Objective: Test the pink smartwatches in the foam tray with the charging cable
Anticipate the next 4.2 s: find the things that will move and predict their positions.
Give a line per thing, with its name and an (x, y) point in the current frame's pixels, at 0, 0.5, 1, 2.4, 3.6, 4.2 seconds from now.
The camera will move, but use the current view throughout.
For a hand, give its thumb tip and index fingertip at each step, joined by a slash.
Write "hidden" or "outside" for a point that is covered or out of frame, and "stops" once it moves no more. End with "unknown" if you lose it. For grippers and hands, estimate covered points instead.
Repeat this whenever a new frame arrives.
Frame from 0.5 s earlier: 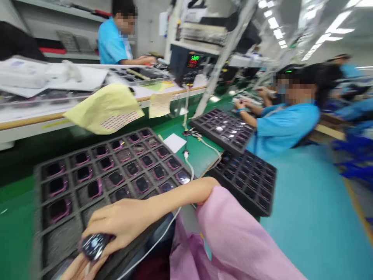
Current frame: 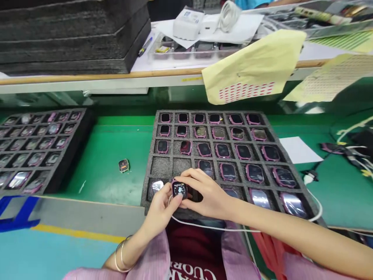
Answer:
pink smartwatch: (180, 190) (185, 166) (181, 167) stops
pink smartwatch: (156, 187) (156, 187) (158, 188) (164, 208) (162, 210) (160, 196)
black charging dock with white cable: (178, 196) (176, 193) (166, 214) (161, 217) stops
left hand: (183, 192)/(183, 186) (180, 202)/(182, 202) (172, 226)/(174, 214) (165, 210)/(168, 204) (164, 210)/(168, 205) (172, 243)/(171, 218)
right hand: (181, 198)/(174, 181) (183, 177)/(181, 163) (158, 196)/(160, 187) (165, 216)/(154, 204) (163, 216)/(153, 201) (157, 208)/(149, 192)

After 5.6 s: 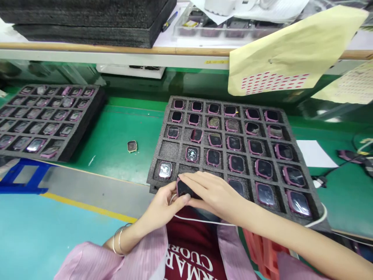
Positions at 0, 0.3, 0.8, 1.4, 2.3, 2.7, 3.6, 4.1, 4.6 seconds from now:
pink smartwatch: (184, 189) (183, 192) (184, 192) (185, 191) (185, 193) (186, 195) (188, 180) stops
pink smartwatch: (210, 178) (210, 178) (210, 178) (210, 178) (210, 178) (210, 180) (210, 184) (206, 191) (202, 198)
black charging dock with white cable: (181, 195) (182, 197) (182, 197) (182, 196) (183, 198) (185, 201) (191, 187) (201, 197) (199, 202)
left hand: (191, 194)/(193, 187) (190, 195)/(192, 193) (188, 195)/(190, 192) (188, 196)/(191, 193) (188, 195)/(191, 196) (189, 206)/(190, 188) (202, 199)/(198, 194) (219, 208)/(214, 192) (208, 205)/(205, 195)
right hand: (183, 199)/(179, 180) (184, 206)/(181, 181) (183, 208)/(181, 181) (183, 204)/(180, 181) (187, 206)/(180, 179) (190, 200)/(184, 180) (210, 191)/(211, 179) (214, 198)/(207, 185) (211, 211)/(208, 189)

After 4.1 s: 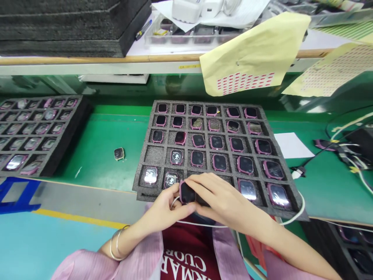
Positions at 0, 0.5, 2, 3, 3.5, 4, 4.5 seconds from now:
pink smartwatch: (187, 192) (186, 199) (193, 200) (195, 186) stops
pink smartwatch: (221, 187) (221, 187) (221, 187) (220, 204) (212, 198) (211, 200) (211, 201)
black charging dock with white cable: (183, 198) (184, 203) (189, 207) (215, 205) (211, 202) (211, 205) (210, 206)
left hand: (198, 207)/(196, 192) (192, 205)/(190, 195) (195, 213)/(193, 195) (229, 229)/(223, 202) (223, 204)/(223, 198) (221, 204)/(221, 195) (219, 204)/(220, 194)
right hand: (193, 199)/(186, 186) (192, 212)/(189, 190) (196, 208)/(195, 185) (229, 217)/(223, 187) (218, 205)/(211, 187) (214, 208)/(210, 186) (215, 209)/(211, 186)

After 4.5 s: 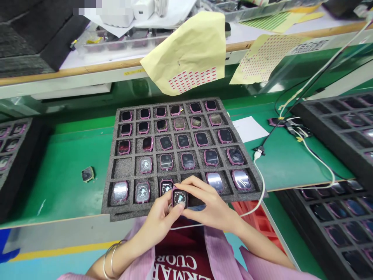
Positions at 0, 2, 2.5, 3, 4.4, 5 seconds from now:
pink smartwatch: (180, 199) hidden hidden (199, 185) stops
pink smartwatch: (214, 181) (216, 195) (190, 201) (196, 202) (198, 197) (236, 188)
black charging dock with white cable: (178, 205) hidden hidden hidden (196, 202) (221, 209)
right hand: (181, 207)/(173, 186) (213, 207)/(212, 183) (193, 209)/(188, 187) (195, 216)/(192, 191) (199, 210)/(195, 186) (230, 203)/(225, 177)

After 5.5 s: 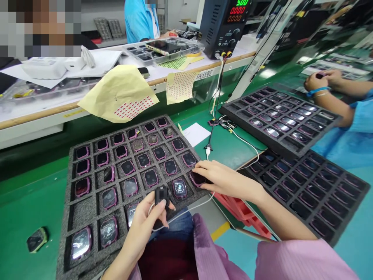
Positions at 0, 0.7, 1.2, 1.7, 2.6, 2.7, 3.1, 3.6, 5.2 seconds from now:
pink smartwatch: (198, 178) (170, 197) (169, 199) (169, 201) (169, 201) (168, 201) (168, 203) (173, 199) (185, 178)
black charging dock with white cable: (162, 196) (165, 203) (166, 204) (166, 206) (167, 207) (166, 207) (166, 209) (166, 206) hidden
left hand: (167, 198)/(171, 200) (177, 207)/(176, 194) (172, 199)/(172, 200) (171, 200)/(173, 199) (171, 202)/(173, 199) (171, 202)/(173, 199) (171, 203)/(173, 200) (180, 215)/(175, 201) unknown
right hand: (201, 184)/(193, 174) (170, 204)/(159, 190) (168, 206)/(160, 191) (168, 208)/(161, 191) (167, 210)/(160, 191) (167, 211)/(160, 191) (167, 210)/(160, 191) (176, 208)/(169, 188) (146, 137)/(152, 132)

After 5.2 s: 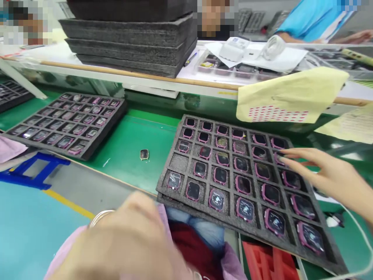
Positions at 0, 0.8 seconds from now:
gold smartwatch: (144, 154) (155, 157)
right hand: (283, 159)/(281, 155) (205, 155)/(193, 137)

